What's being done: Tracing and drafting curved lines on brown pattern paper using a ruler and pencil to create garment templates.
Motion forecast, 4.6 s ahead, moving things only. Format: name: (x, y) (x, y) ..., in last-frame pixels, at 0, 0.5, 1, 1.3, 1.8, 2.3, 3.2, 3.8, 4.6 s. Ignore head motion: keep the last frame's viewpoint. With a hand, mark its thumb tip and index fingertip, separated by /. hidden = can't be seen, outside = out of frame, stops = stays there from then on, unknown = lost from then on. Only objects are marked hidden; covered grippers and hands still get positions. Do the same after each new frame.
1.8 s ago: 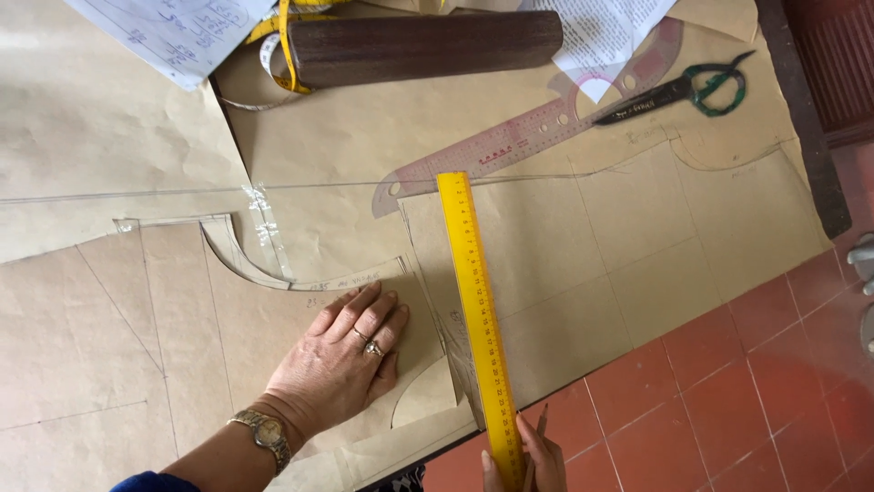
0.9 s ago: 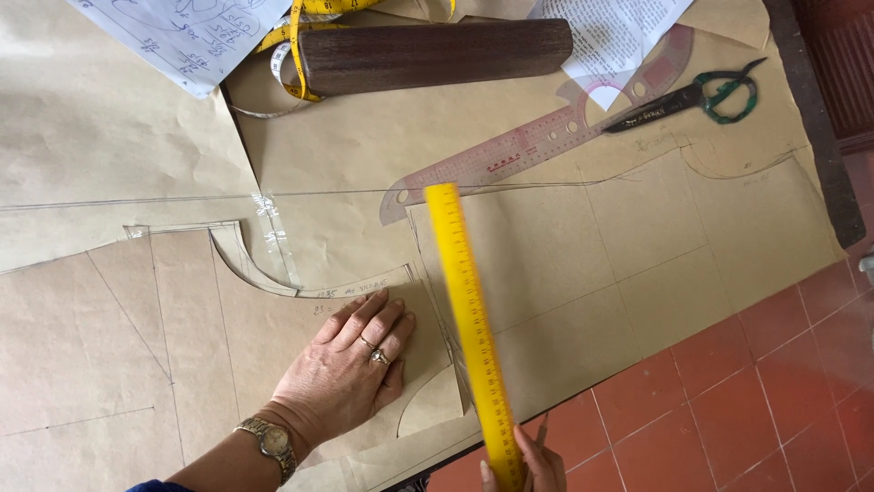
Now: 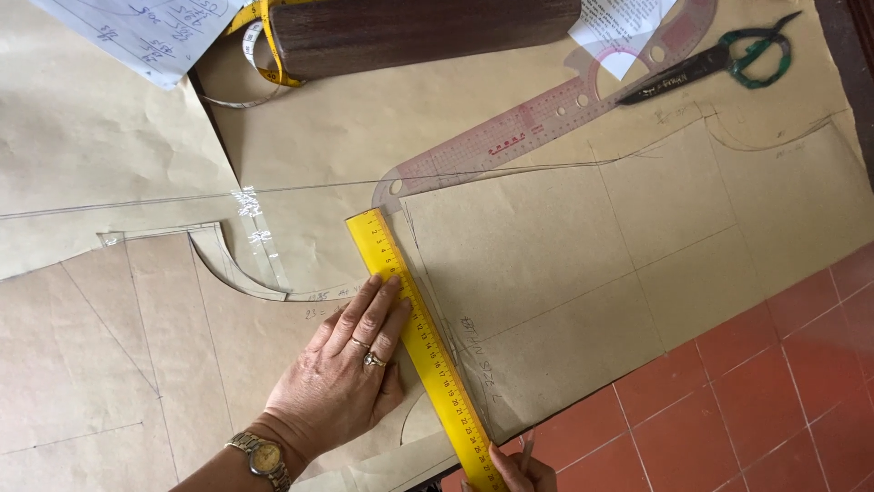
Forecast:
yellow straight ruler: (442, 383) (442, 383) (441, 385) (440, 386) (440, 385) (441, 385) (412, 368) stops
wooden pencil: (526, 459) (525, 458) (521, 455) (521, 456) (521, 453) (529, 396) (450, 281) (448, 284) (459, 281)
right hand: (483, 449)/(487, 476) (484, 448)/(502, 474) (460, 475)/(488, 447) (459, 474)/(488, 447) (459, 474)/(488, 447) (527, 420)/(519, 372) (425, 269)/(415, 264) (423, 270)/(412, 268) (432, 269)/(424, 267)

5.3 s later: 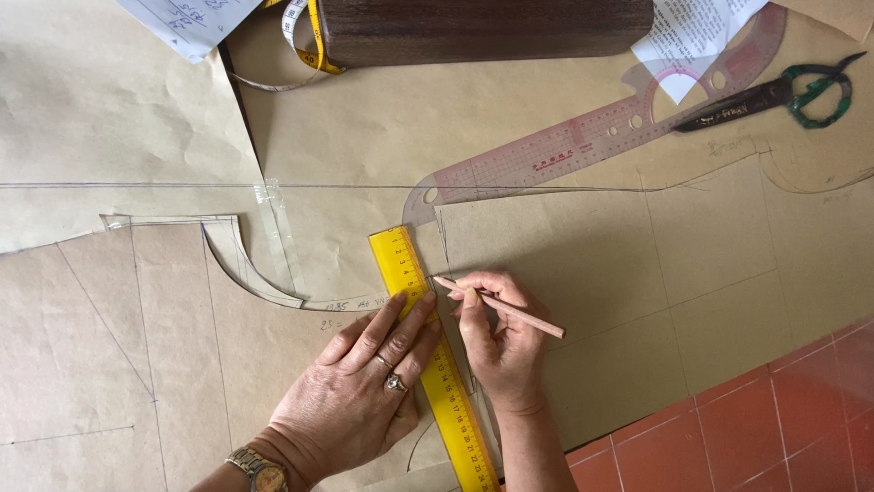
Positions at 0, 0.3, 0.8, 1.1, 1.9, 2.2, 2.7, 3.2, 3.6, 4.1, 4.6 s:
yellow straight ruler: (449, 403) (448, 404) (451, 401) (450, 402) (455, 418) (460, 420) (461, 418) (468, 415) (468, 414) (466, 406) (461, 410)
wooden pencil: (498, 305) (497, 306) (498, 306) (508, 308) (512, 294) (514, 292) (513, 294) (518, 290) (559, 370) outside outside
right hand: (472, 293)/(461, 287) (471, 290)/(459, 287) (470, 291)/(459, 287) (478, 296)/(466, 293) (486, 284)/(473, 279) (492, 282)/(475, 277) (489, 283)/(474, 277) (494, 280)/(480, 273) (553, 366)/(536, 338) outside outside

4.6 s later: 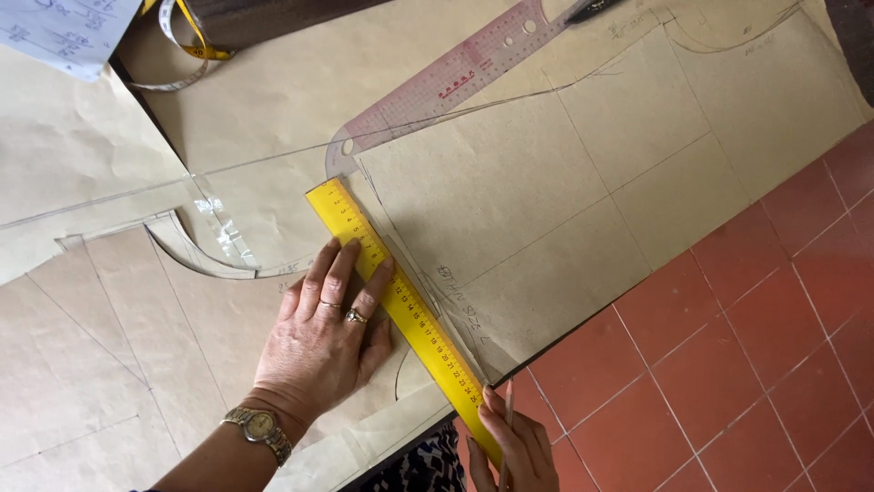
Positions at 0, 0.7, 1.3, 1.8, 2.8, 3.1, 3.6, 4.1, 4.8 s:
yellow straight ruler: (426, 342) (494, 325) (500, 227) (495, 227) (491, 218) stops
wooden pencil: (507, 435) (562, 451) (553, 271) (538, 265) (424, 309) (424, 306) (403, 252) (410, 255) (425, 301)
left hand: (392, 323)/(387, 262) (386, 322)/(378, 268) (381, 333)/(381, 277) (381, 332)/(379, 277) (381, 337)/(374, 281) (383, 339)/(374, 278) unknown
right hand: (466, 435)/(485, 406) (522, 437)/(534, 405) (519, 274)/(525, 239) (511, 267)/(515, 234) (403, 307)/(389, 280) (428, 311)/(388, 283) (409, 274)/(391, 262) (414, 290)/(402, 269) (411, 298)/(385, 280)

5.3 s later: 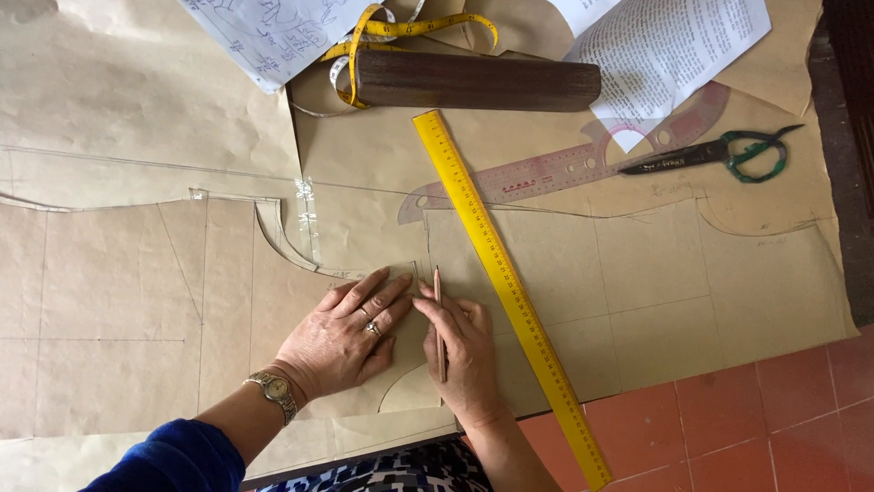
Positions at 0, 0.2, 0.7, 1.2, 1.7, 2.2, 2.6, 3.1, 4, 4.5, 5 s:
yellow straight ruler: (511, 292) (511, 292) (511, 292) (511, 292) (511, 292) (510, 271) (506, 272) (375, 274) (276, 279) (283, 271) (284, 270)
wooden pencil: (440, 325) (440, 325) (444, 324) (447, 316) (445, 306) (538, 293) (527, 293) (446, 301) (425, 301) stops
left hand: (393, 340)/(412, 293) (393, 339)/(413, 292) (335, 301)/(347, 265) (370, 345)/(394, 308) (403, 310)/(417, 274) (402, 323)/(420, 277) (421, 309)/(418, 281) (377, 274)/(391, 292) (284, 284)/(275, 265) (286, 275)/(280, 259) (285, 275)/(278, 259)
right hand: (434, 320)/(416, 297) (434, 319)/(417, 297) (435, 320)/(421, 298) (443, 316)/(425, 292) (446, 309)/(424, 287) (509, 304)/(530, 268) (504, 326)/(520, 264) (435, 305)/(423, 284) (410, 298)/(411, 288) stops

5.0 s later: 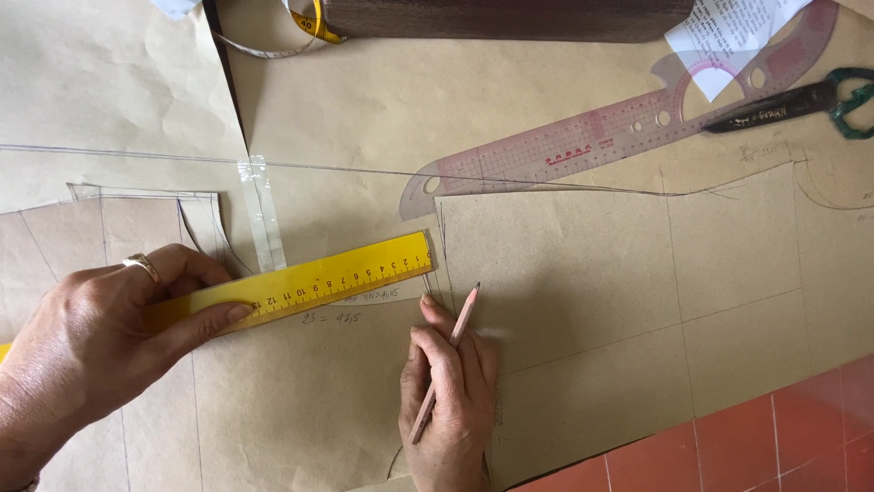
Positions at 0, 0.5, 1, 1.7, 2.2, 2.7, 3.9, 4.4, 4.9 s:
yellow straight ruler: (229, 303) (233, 303) (234, 304) (232, 298) (150, 48) outside stops
wooden pencil: (445, 364) (445, 364) (446, 364) (448, 362) (469, 334) (608, 227) (670, 240) stops
black scissors with green handles: (814, 98) (814, 98) (814, 98) (814, 98) (814, 98) (814, 98) (812, 99) (741, 324) hidden
brown paper bodice pattern piece: (191, 390) (191, 390) (191, 390) (191, 390) (191, 390) (191, 390) (79, 417) (4, 463) (37, 487)
left hand: (232, 312)/(221, 286) (239, 312)/(220, 291) (239, 313)/(216, 289) (235, 308)/(219, 274) (159, 101)/(120, 45) unknown
right hand: (417, 341)/(416, 330) (416, 343)/(417, 331) (417, 342)/(419, 331) (421, 342)/(421, 329) (424, 335)/(414, 346) (625, 251)/(619, 196) outside/(865, 68) (788, 341)/(749, 335) unknown

